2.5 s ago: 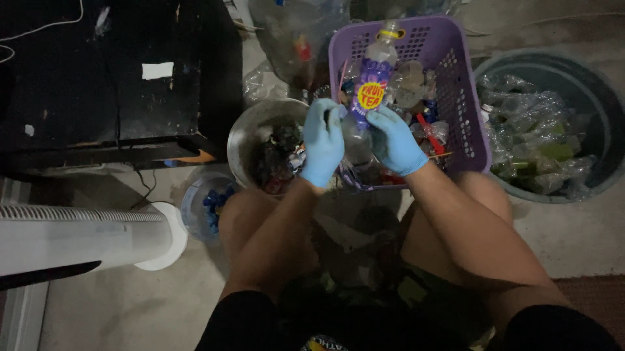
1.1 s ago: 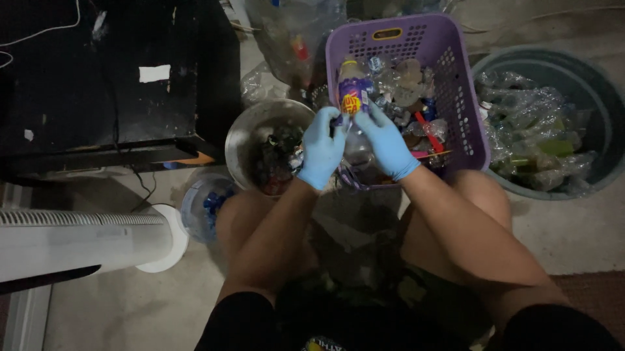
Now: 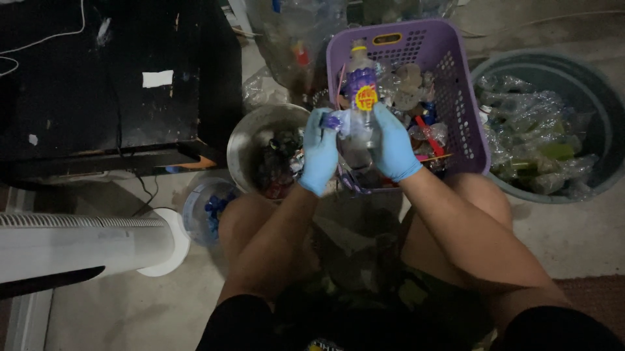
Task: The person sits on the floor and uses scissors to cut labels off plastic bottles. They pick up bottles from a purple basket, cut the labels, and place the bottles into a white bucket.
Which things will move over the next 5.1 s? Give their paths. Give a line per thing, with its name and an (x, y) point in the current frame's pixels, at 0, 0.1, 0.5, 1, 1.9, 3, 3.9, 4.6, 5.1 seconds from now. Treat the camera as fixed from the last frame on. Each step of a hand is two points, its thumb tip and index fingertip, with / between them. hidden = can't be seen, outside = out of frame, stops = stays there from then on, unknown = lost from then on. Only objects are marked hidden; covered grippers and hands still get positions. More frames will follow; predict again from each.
clear bottle with yellow neck ring: (361, 105) (355, 108) (353, 114) (353, 108) (353, 116) (349, 114) (355, 123) (360, 116) (360, 117)
purple Fruit Tea label: (360, 96) (352, 98) (345, 101) (342, 103) (343, 104) (338, 109) (346, 133) (349, 141) (335, 137)
left hand: (339, 116)/(339, 119) (340, 113)/(341, 123) (319, 114)/(325, 110) (330, 107)/(326, 110) (340, 111)/(334, 112) (325, 105)/(324, 113) (347, 123)/(338, 115) (357, 122)/(340, 113) (344, 115)/(327, 106)
right hand: (377, 100)/(367, 101) (358, 109)/(358, 98) (352, 124)/(357, 103) (363, 119)/(359, 100) (360, 127)/(355, 108) (353, 127)/(372, 89) (349, 137)/(371, 97) (359, 146)/(357, 120) (350, 138)/(353, 113)

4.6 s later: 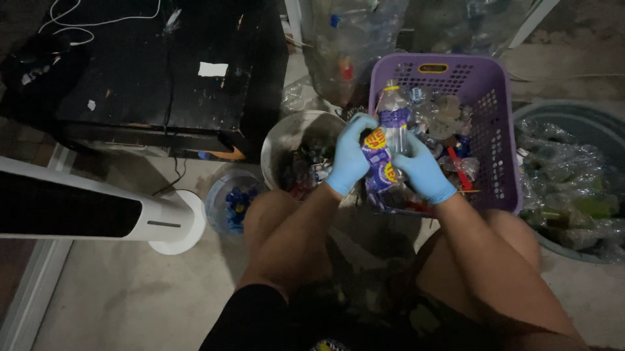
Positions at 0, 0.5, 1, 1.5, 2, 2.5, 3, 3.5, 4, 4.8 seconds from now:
clear bottle with yellow neck ring: (394, 135) (396, 135) (390, 134) (386, 134) (381, 135) (389, 142) stops
purple Fruit Tea label: (381, 156) (367, 151) (368, 150) (361, 145) (364, 156) (366, 145) (374, 150) (380, 143) (373, 142) (365, 152)
left hand: (391, 139)/(377, 129) (379, 131)/(364, 121) (361, 122)/(368, 123) (337, 118)/(338, 121) (361, 126)/(354, 131) (364, 122)/(352, 122) (379, 133)/(374, 129) (373, 144)/(378, 137) (385, 137)/(374, 131) (355, 135)/(356, 119)
right hand: (389, 163)/(391, 138) (383, 153)/(389, 131) (371, 153)/(396, 127) (378, 154)/(397, 124) (385, 159)/(387, 126) (388, 153)/(398, 121) (384, 144)/(391, 130) (381, 159)/(406, 110) (376, 162)/(385, 138) (377, 156)/(391, 125)

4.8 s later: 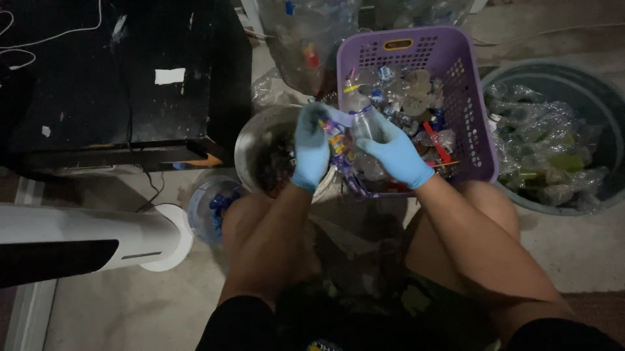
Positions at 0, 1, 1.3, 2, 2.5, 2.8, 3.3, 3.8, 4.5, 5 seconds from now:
clear bottle with yellow neck ring: (363, 130) (356, 134) (361, 136) (357, 129) (358, 135) (367, 137) (380, 124) (392, 110) (357, 129) (351, 158)
purple Fruit Tea label: (338, 141) (335, 131) (351, 133) (340, 131) (328, 129) (339, 119) (331, 143) (278, 146) (306, 166) (306, 166)
left hand: (326, 125)/(325, 108) (339, 118)/(334, 118) (355, 128)/(338, 120) (340, 123)/(336, 120) (325, 112)/(331, 116) (335, 115)/(327, 106) (334, 112)/(343, 115) (210, 91)/(223, 82) (317, 146)/(299, 122) (337, 97)/(350, 93)
right hand: (350, 145)/(362, 111) (360, 151)/(366, 97) (361, 146)/(360, 111) (359, 139)/(377, 86) (351, 155)/(360, 110) (357, 148)/(356, 119) (375, 122)/(374, 114) (392, 108)/(386, 98) (352, 106)/(349, 113) (365, 146)/(334, 157)

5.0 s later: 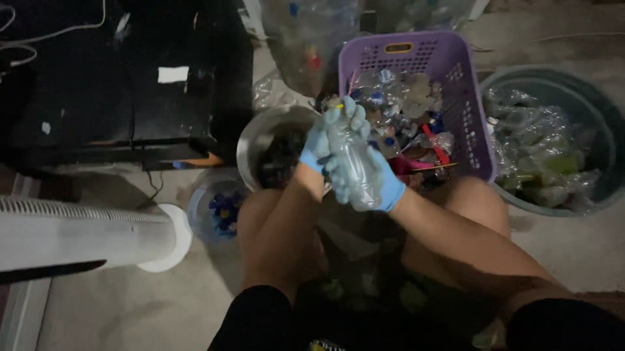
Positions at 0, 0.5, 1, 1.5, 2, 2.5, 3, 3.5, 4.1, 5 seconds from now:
clear bottle with yellow neck ring: (351, 159) (350, 150) (352, 158) (358, 151) (362, 151) (350, 155) (354, 148) (354, 154) (357, 150) (357, 146)
left hand: (336, 99)/(348, 95) (336, 107)/(350, 104) (345, 116)/(348, 113) (375, 132)/(367, 123) (376, 133)/(369, 128) (368, 124)/(374, 106) (374, 139)/(363, 124) (370, 134)/(360, 129) (377, 135)/(366, 128) (379, 134)/(368, 127)
right hand: (364, 147)/(333, 158) (371, 166)/(345, 175) (355, 178)/(360, 184) (345, 177)/(349, 168) (356, 167)/(360, 166) (347, 184)/(352, 181) (342, 172)/(346, 165) (352, 165)/(359, 165) (352, 161)/(357, 161) (351, 159)/(354, 161)

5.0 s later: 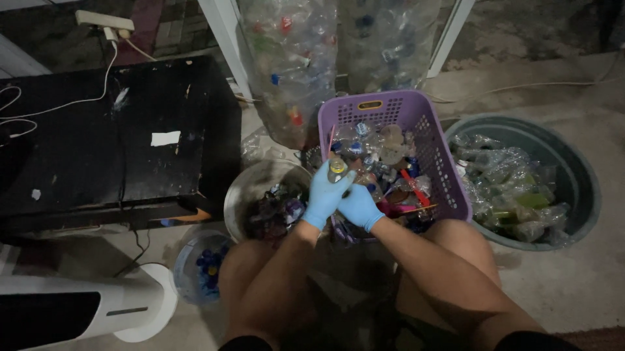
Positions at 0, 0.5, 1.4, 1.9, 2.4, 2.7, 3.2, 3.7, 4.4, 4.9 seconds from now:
clear bottle with yellow neck ring: (339, 185) (333, 201) (328, 185) (366, 153) (502, 157) (511, 174) hidden hidden hidden hidden
clear bottle with blue label: (360, 130) (360, 130) (360, 130) (360, 130) (360, 130) (360, 130) (360, 130) (360, 130) (345, 119) (340, 134)
left hand: (357, 174)/(347, 168) (349, 174)/(349, 156) (336, 171)/(325, 167) (333, 158)/(319, 153) (325, 198)/(305, 190) (314, 194)/(307, 192) (314, 199)/(308, 193) (311, 200)/(308, 200) (310, 198)/(303, 195) (314, 194)/(310, 198)
right hand: (334, 197)/(338, 199) (318, 217)/(320, 218) (331, 196)/(339, 183) (357, 171)/(361, 169) (494, 169)/(500, 166) (499, 180)/(497, 184) (518, 177)/(533, 177) (365, 161)/(368, 151) (352, 139)/(349, 128) (349, 149)/(358, 146)

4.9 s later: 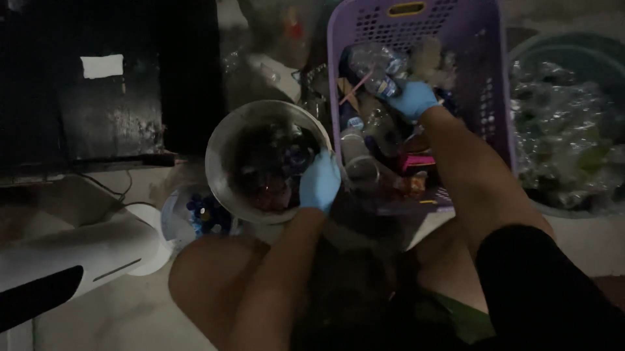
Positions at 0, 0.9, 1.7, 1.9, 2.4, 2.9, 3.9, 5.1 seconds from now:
clear bottle with blue label: (376, 74) (361, 142) (312, 122) (312, 126) (310, 126) (308, 131) (318, 137) (278, 138)
dark-handled scissors: hidden hidden hidden (360, 182) (387, 186) (382, 196) (377, 196) (358, 171)
left hand: (336, 160)/(329, 164) (386, 122)/(361, 99) (322, 96)/(305, 94) (328, 97)/(311, 100) (322, 105)/(309, 96) (331, 113)/(313, 93) (342, 125)/(320, 100) (280, 123)/(284, 114)
right hand: (386, 98)/(396, 93) (368, 184)/(388, 138) (356, 198)/(372, 193) (362, 193)/(375, 186) (390, 193)/(376, 181) (393, 204)/(376, 201) (376, 208)/(362, 202) (367, 182)/(371, 176)

